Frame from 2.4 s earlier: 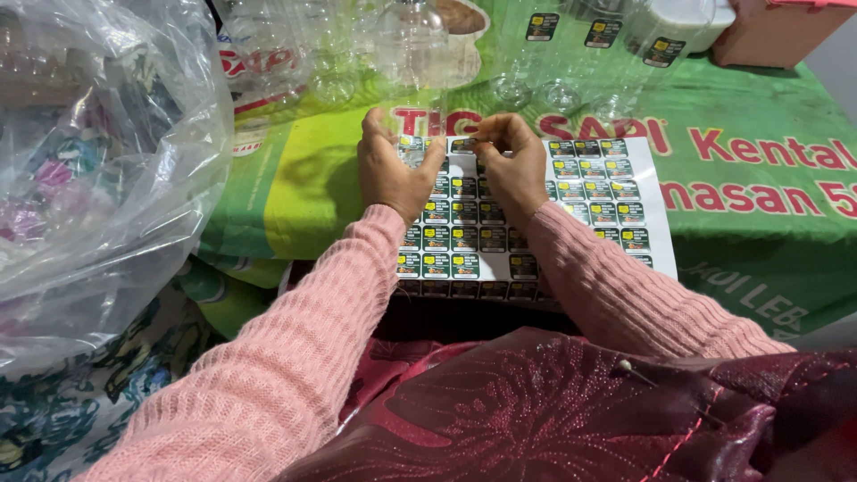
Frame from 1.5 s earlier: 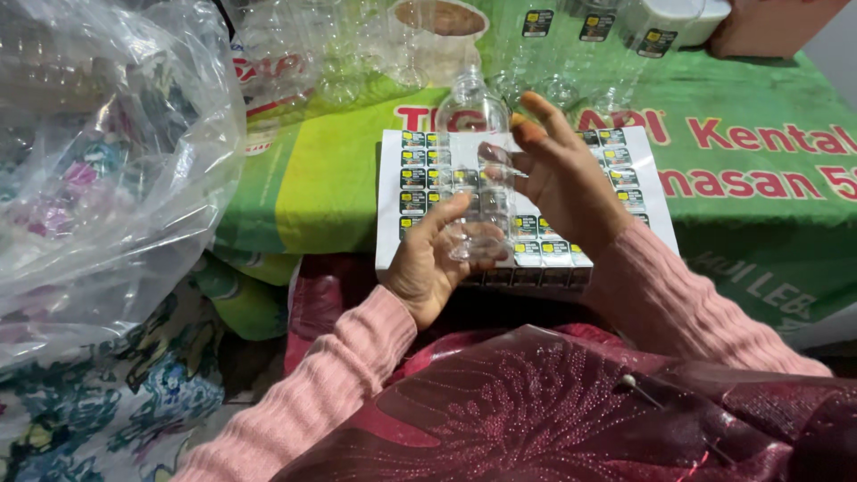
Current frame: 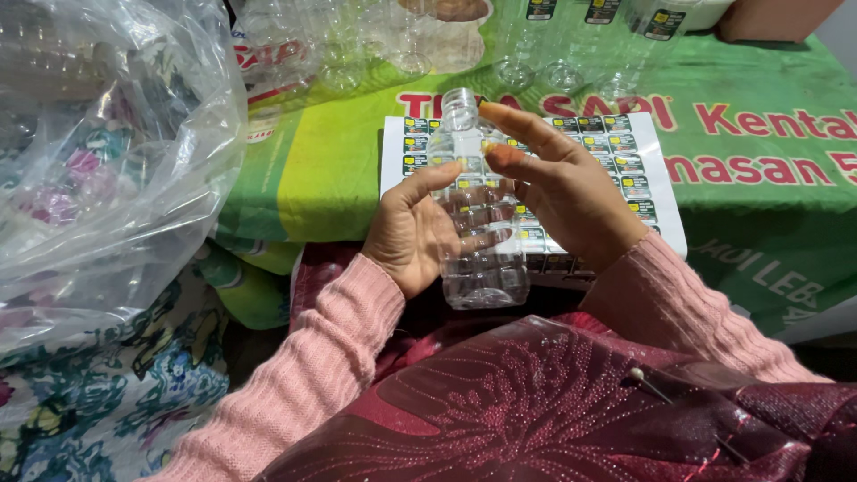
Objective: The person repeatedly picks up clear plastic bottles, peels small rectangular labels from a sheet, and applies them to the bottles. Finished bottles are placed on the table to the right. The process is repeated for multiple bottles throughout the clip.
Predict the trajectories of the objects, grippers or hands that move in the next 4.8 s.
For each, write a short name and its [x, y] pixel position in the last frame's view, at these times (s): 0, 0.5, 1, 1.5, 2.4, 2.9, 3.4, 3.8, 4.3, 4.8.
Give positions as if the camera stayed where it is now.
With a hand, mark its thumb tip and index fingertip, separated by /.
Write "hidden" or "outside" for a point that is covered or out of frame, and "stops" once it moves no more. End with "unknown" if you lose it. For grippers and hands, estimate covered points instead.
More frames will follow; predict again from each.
clear plastic bottle: [475, 201] [469, 201] [465, 199] [463, 197] [461, 200] [460, 198] [459, 199] [456, 201] stops
small black and yellow label: hidden [548, 111] [498, 154] [488, 163] [482, 168] [482, 168] [482, 170] [479, 173] [476, 175] [470, 178]
left hand: [449, 165]/[480, 155] [448, 165]/[472, 164] [461, 166]/[456, 155] [464, 174]/[450, 149] [452, 158]/[452, 154] [452, 159]/[448, 150] [463, 167]/[445, 148] [473, 168]/[439, 148] [470, 169]/[437, 147] [417, 135]/[439, 146]
right hand: [495, 150]/[484, 107] [560, 115]/[561, 84] [530, 147]/[520, 115] [519, 161]/[515, 141] [509, 164]/[509, 147] [505, 166]/[508, 148] [504, 170]/[508, 151] [501, 170]/[504, 155] stops

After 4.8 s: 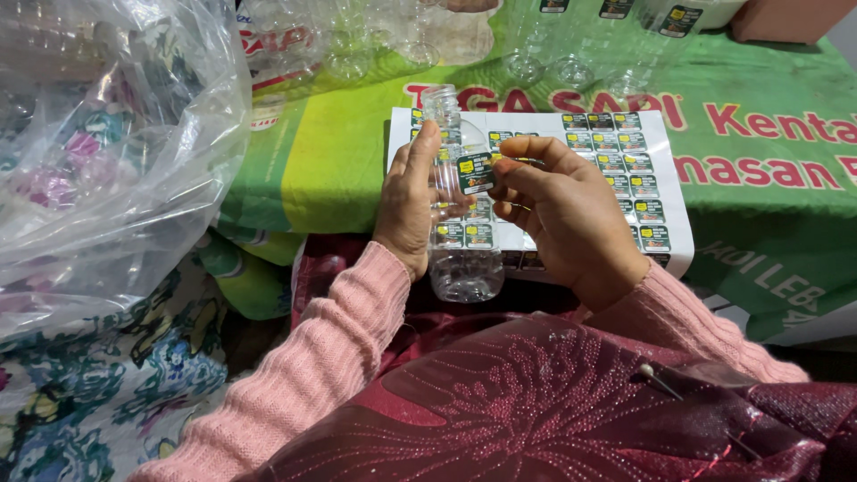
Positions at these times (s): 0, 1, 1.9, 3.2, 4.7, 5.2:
clear plastic bottle: [458, 195] [455, 191] [469, 165] [693, 106] [719, 51] [719, 51]
small black and yellow label: [477, 173] [469, 167] [489, 155] [703, 97] [736, 31] [736, 31]
left hand: [425, 128]/[446, 140] [418, 120]/[443, 137] [427, 108]/[444, 104] [531, 211]/[520, 143] [501, 202]/[502, 141] [448, 154]/[440, 116]
right hand: [507, 164]/[506, 149] [492, 170]/[467, 150] [441, 236]/[482, 157] [635, 123]/[724, 85] [512, 123]/[515, 109] [481, 150]/[485, 133]

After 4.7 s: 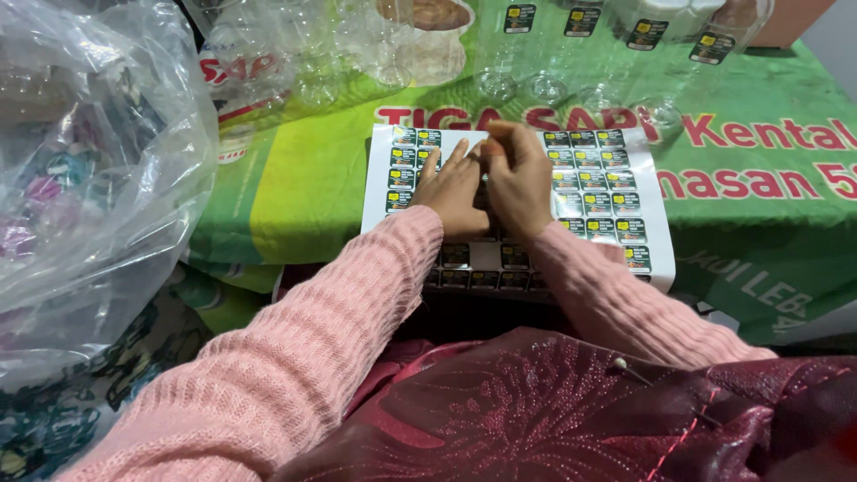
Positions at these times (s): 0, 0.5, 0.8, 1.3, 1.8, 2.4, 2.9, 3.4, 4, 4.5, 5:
clear plastic bottle: [399, 40] [399, 40] [399, 40] [399, 40] [399, 40] [385, 31] [402, 89] [379, 104] [371, 115] [340, 104] [341, 94]
left hand: [484, 219]/[482, 157] [427, 174]/[417, 136] [418, 166]/[408, 117] [414, 168]/[393, 132] [382, 153]/[336, 93] [383, 123]/[329, 90] [348, 116]/[353, 112] [377, 125]/[359, 110] [380, 127]/[367, 117] [332, 109]/[346, 107] [351, 115]/[348, 112]
right hand: [489, 141]/[491, 126] [459, 170]/[462, 153] [460, 172]/[460, 158] [448, 167]/[453, 156] [365, 77]/[399, 48] [369, 42]/[413, 3] [421, 104]/[418, 103] [398, 129]/[388, 125] [381, 133]/[390, 73] [423, 137]/[429, 118] [419, 148]/[414, 137]

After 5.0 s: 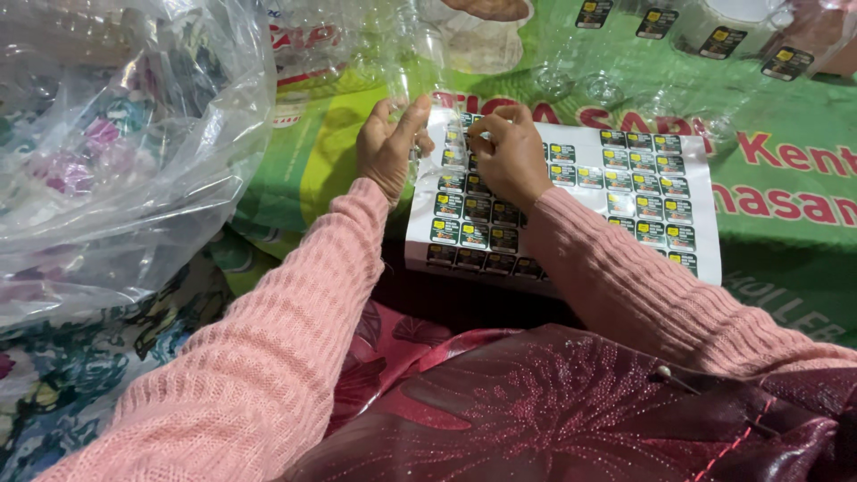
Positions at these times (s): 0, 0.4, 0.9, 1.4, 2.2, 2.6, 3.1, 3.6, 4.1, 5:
clear plastic bottle: [412, 80] [414, 77] [419, 75] [417, 79] [420, 80] [416, 77] [476, 125] [492, 147] [495, 147] [491, 168]
small black and yellow label: [458, 123] [457, 127] [460, 122] [455, 126] [473, 89] [530, 89] [580, 34] [561, 66] [554, 67] [538, 78]
left hand: [423, 102]/[414, 100] [423, 102]/[410, 98] [428, 106]/[411, 98] [424, 106]/[408, 98] [426, 106]/[411, 99] [431, 102]/[407, 88] [453, 128]/[478, 127] [483, 140]/[487, 131] [490, 143]/[491, 131] [517, 137]/[470, 114]
right hand: [477, 144]/[474, 133] [474, 145]/[466, 117] [470, 135]/[474, 130] [458, 125]/[469, 119] [489, 98]/[496, 76] [535, 105]/[537, 92] [541, 97]/[596, 34] [516, 104]/[567, 61] [516, 110]/[559, 63] [557, 105]/[544, 87]

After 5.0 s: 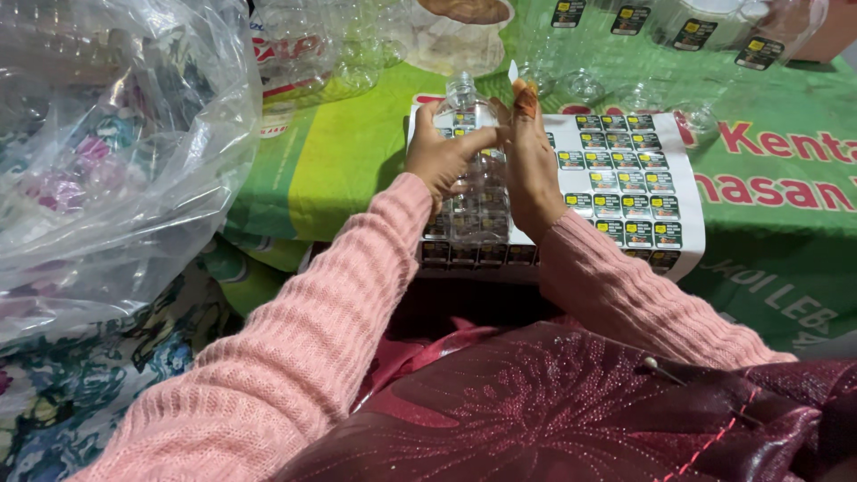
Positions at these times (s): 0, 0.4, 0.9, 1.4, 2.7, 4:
clear plastic bottle: [473, 163] [477, 168] [477, 167] [478, 172] [468, 133] [464, 156]
small black and yellow label: [514, 72] [522, 88] [526, 94] [529, 106] [524, 75] [479, 118]
left hand: [496, 131]/[451, 112] [463, 102]/[453, 116] [500, 123]/[452, 118] [445, 97]/[456, 106] [466, 76]/[441, 72] [452, 97]/[440, 76]
right hand: [532, 98]/[521, 81] [531, 100]/[528, 92] [543, 110]/[525, 114] [557, 118]/[550, 110] [513, 122]/[532, 90] [511, 112]/[515, 122]

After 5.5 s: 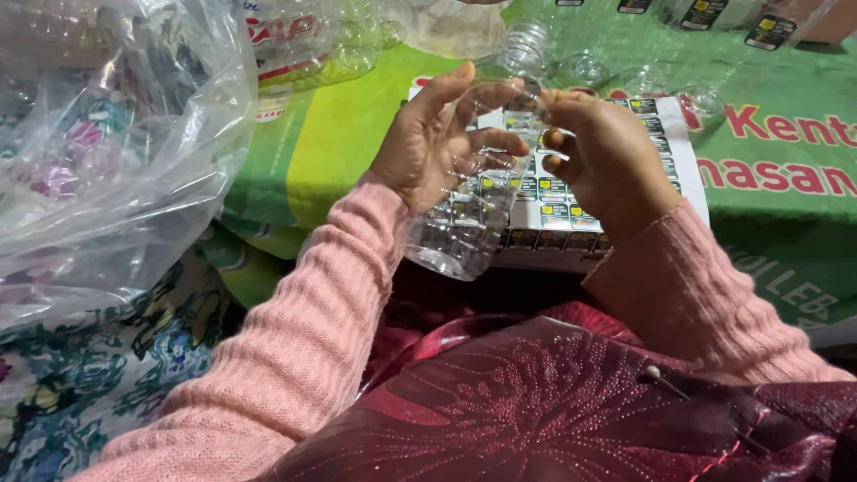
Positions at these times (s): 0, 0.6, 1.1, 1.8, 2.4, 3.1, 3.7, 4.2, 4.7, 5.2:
clear plastic bottle: [482, 158] [479, 158] [474, 147] [473, 150] [474, 149] [475, 149] [472, 155] [451, 146] [471, 150] [472, 152]
small black and yellow label: [538, 102] [535, 108] [587, 54] [489, 112] [490, 113] [492, 116] [494, 125] [515, 111] [485, 121] [487, 122]
left hand: [458, 70]/[506, 90] [455, 67]/[502, 83] [460, 75]/[476, 75] [458, 80]/[471, 78] [461, 81]/[474, 79] [479, 105]/[463, 69] [458, 74]/[469, 78] [425, 66]/[438, 75] [444, 69]/[460, 71] [442, 65]/[465, 74]
right hand: [550, 110]/[544, 101] [537, 103]/[540, 110] [612, 69]/[608, 73] [521, 121]/[507, 124] [518, 126]/[503, 123] [520, 131]/[507, 128] [526, 125]/[512, 129] [536, 115]/[526, 120] [513, 128]/[499, 130] [515, 126]/[499, 128]

